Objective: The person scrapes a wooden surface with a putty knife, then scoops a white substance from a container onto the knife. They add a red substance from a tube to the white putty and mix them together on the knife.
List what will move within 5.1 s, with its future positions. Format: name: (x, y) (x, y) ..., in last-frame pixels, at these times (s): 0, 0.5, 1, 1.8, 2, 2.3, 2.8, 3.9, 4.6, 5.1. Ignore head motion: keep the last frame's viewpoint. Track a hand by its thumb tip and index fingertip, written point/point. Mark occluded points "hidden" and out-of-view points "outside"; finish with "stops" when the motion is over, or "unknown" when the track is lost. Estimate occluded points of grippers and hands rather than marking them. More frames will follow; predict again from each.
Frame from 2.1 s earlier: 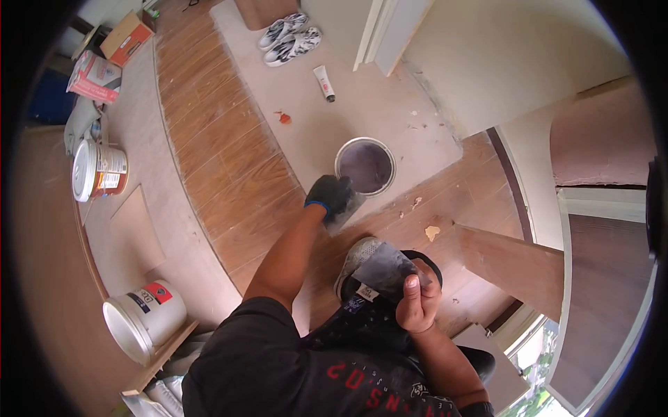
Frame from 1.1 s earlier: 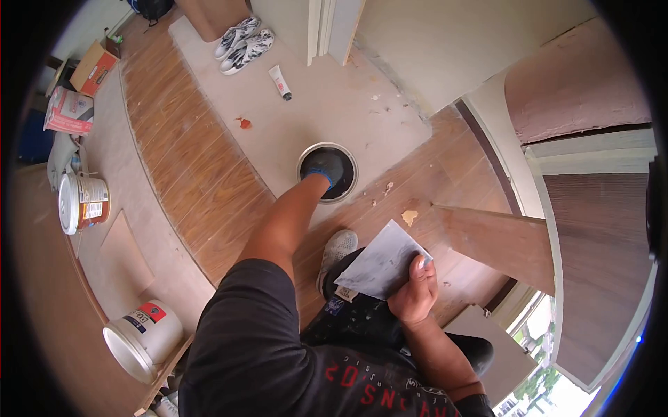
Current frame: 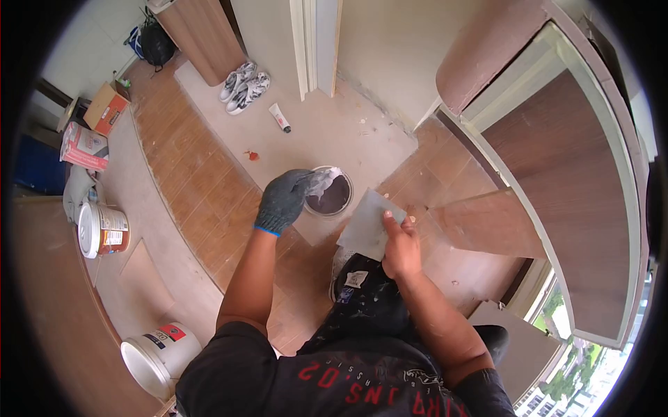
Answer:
metal putty scraper blade: (322, 182) (326, 230) (324, 232) (288, 196) (308, 204) (292, 211) (251, 189) (264, 162) (483, 333) (537, 326)
metal putty scraper blade: (371, 225) (346, 216) (364, 228) (380, 249) (383, 245) (386, 243) (371, 226) (367, 218) (510, 338) (546, 328)
left hand: (305, 180)/(307, 176) (290, 247)/(298, 231) (296, 264)/(316, 245) (278, 191)/(270, 177) (296, 194)/(290, 185) (286, 205)/(281, 197) (252, 192)/(248, 189) (261, 165)/(264, 159) (460, 343)/(489, 337) (521, 338)/(537, 326)
right hand: (385, 213)/(381, 209) (370, 198)/(349, 193) (391, 215)/(369, 200) (403, 229)/(379, 225) (401, 223)/(378, 225) (403, 218)/(380, 220) (396, 214)/(372, 204) (389, 207)/(364, 203) (529, 337)/(521, 321) (551, 336)/(546, 321)

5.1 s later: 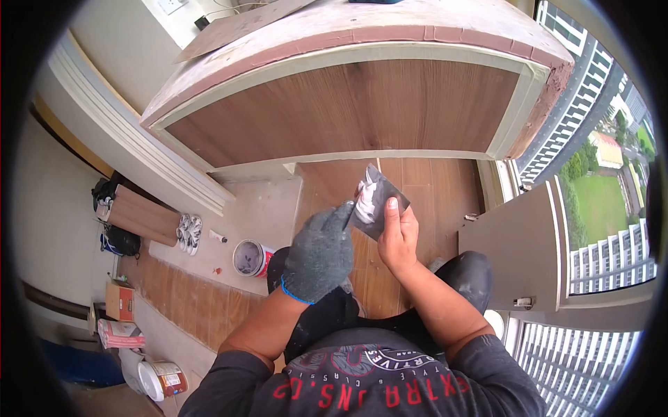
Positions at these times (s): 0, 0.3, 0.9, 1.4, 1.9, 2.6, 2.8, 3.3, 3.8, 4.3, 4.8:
metal putty scraper blade: (352, 212) (353, 206) (341, 212) (353, 237) (343, 220) (330, 246) (323, 257) (310, 231) (334, 226) (344, 229) (334, 228)
metal putty scraper blade: (378, 201) (378, 196) (368, 209) (386, 198) (370, 215) (350, 248) (368, 213) (373, 205) (367, 210) (362, 214) (370, 208)
left hand: (346, 236)/(351, 212) (348, 234)/(352, 210) (334, 236)/(340, 213) (340, 259)/(356, 233) (342, 238)/(355, 213) (320, 228)/(317, 213) (325, 249)/(316, 224) (309, 251)/(313, 228) (336, 248)/(338, 224) (334, 248)/(342, 225) (317, 247)/(323, 226)
right hand: (398, 200)/(377, 196) (390, 194)/(373, 198) (387, 193)/(369, 193) (409, 189)/(391, 185) (383, 207)/(369, 208) (356, 217)/(338, 222) (385, 197)/(364, 195) (398, 196)/(382, 190) (390, 206)/(375, 209) (375, 203)/(367, 214) (394, 193)/(372, 192)

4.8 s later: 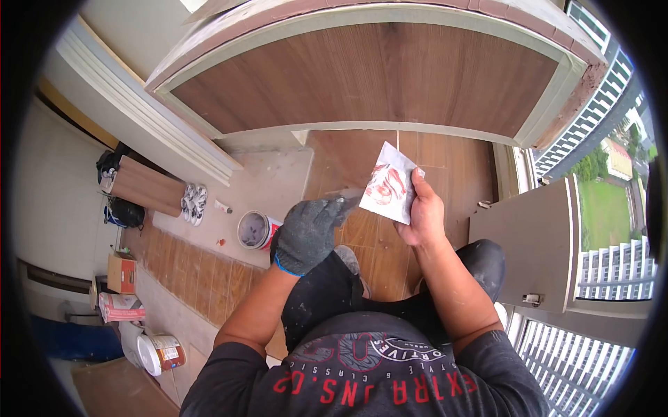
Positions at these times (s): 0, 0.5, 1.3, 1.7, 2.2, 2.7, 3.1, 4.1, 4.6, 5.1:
metal putty scraper blade: (350, 202) (354, 205) (316, 194) (328, 195) (320, 219) (359, 212) (362, 199) (361, 201) (365, 221) (317, 196)
metal putty scraper blade: (390, 183) (383, 194) (379, 188) (376, 193) (362, 219) (380, 190) (383, 190) (388, 189) (388, 185) (373, 201)
left hand: (330, 222)/(338, 199) (351, 226)/(365, 205) (318, 201)/(316, 193) (329, 213)/(329, 192) (306, 218)/(310, 202) (362, 236)/(364, 216) (360, 225)/(359, 207) (352, 222)/(356, 205) (356, 245)/(369, 224) (295, 183)/(299, 162)
right hand: (417, 169)/(394, 166) (395, 185)/(381, 197) (402, 173)/(381, 173) (399, 180)/(386, 180) (376, 190)/(353, 197) (399, 184)/(384, 189) (406, 186)/(392, 201) (410, 175)/(392, 173) (419, 175)/(394, 187) (391, 177)/(372, 186)

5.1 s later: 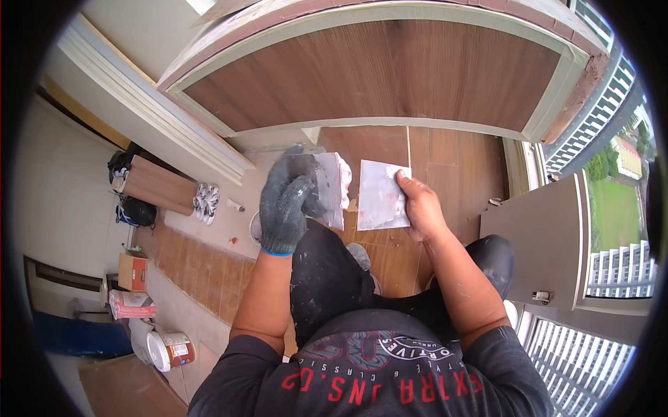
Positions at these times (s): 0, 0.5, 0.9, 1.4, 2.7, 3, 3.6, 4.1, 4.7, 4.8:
metal putty scraper blade: (328, 190) (340, 219) (339, 206) (330, 196) (364, 191) (379, 192) (370, 197) (370, 216) (330, 202) (346, 211)
metal putty scraper blade: (383, 196) (386, 199) (373, 217) (387, 187) (391, 182) (394, 185) (394, 190) (403, 180) (371, 215) (369, 223)
left hand: (307, 177)/(310, 157) (337, 200)/(331, 192) (333, 183)/(332, 180) (336, 204)/(337, 194) (363, 209)/(367, 184) (364, 212)/(368, 189) (363, 217)/(366, 196) (363, 240)/(377, 218) (314, 181)/(318, 170) (335, 196)/(333, 185)
right hand: (401, 172)/(382, 181) (403, 176)/(374, 182) (386, 189)/(363, 197) (410, 174)/(394, 172) (417, 177)/(396, 191) (408, 180)/(394, 190) (414, 170)/(393, 172) (426, 170)/(409, 177) (384, 186)/(367, 195) (381, 191)/(363, 199)

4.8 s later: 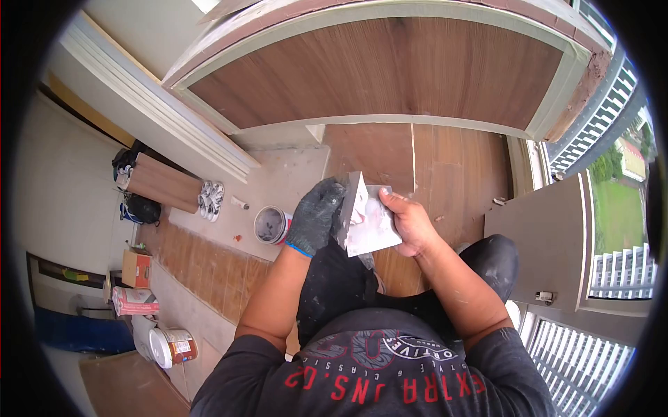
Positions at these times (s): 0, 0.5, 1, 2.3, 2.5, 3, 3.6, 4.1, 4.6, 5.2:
metal putty scraper blade: (350, 207) (340, 190) (374, 206) (381, 202) (378, 199) (373, 195) (373, 216) (336, 202) (312, 186) (377, 205)
metal putty scraper blade: (373, 220) (387, 187) (391, 181) (392, 184) (393, 185) (394, 191) (401, 183) (376, 210) (391, 185) (394, 182)
left hand: (339, 193)/(337, 182) (340, 210)/(343, 197) (368, 230)/(372, 204) (372, 222)/(376, 196) (365, 216)/(371, 189) (367, 216)/(368, 191) (366, 239)/(378, 214) (322, 183)/(325, 172) (313, 195)/(311, 187) (368, 225)/(372, 197)
right hand: (385, 188)/(366, 196) (413, 172)/(397, 171) (412, 179)/(396, 189) (407, 176)/(400, 193) (411, 177)/(401, 194) (415, 172)/(395, 171) (422, 173)/(408, 189) (392, 182)/(373, 189) (417, 170)/(400, 168) (413, 178)/(397, 183)

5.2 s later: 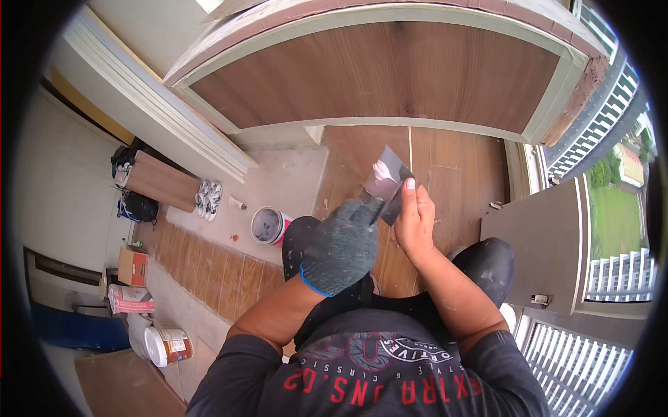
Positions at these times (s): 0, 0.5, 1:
metal putty scraper blade: (374, 205) (360, 194) (365, 189)
left hand: (364, 226)/(368, 198) (364, 217)/(369, 195) (360, 209)/(366, 184)
right hand: (410, 180)/(393, 184) (410, 181)/(395, 193) (423, 168)/(402, 166)

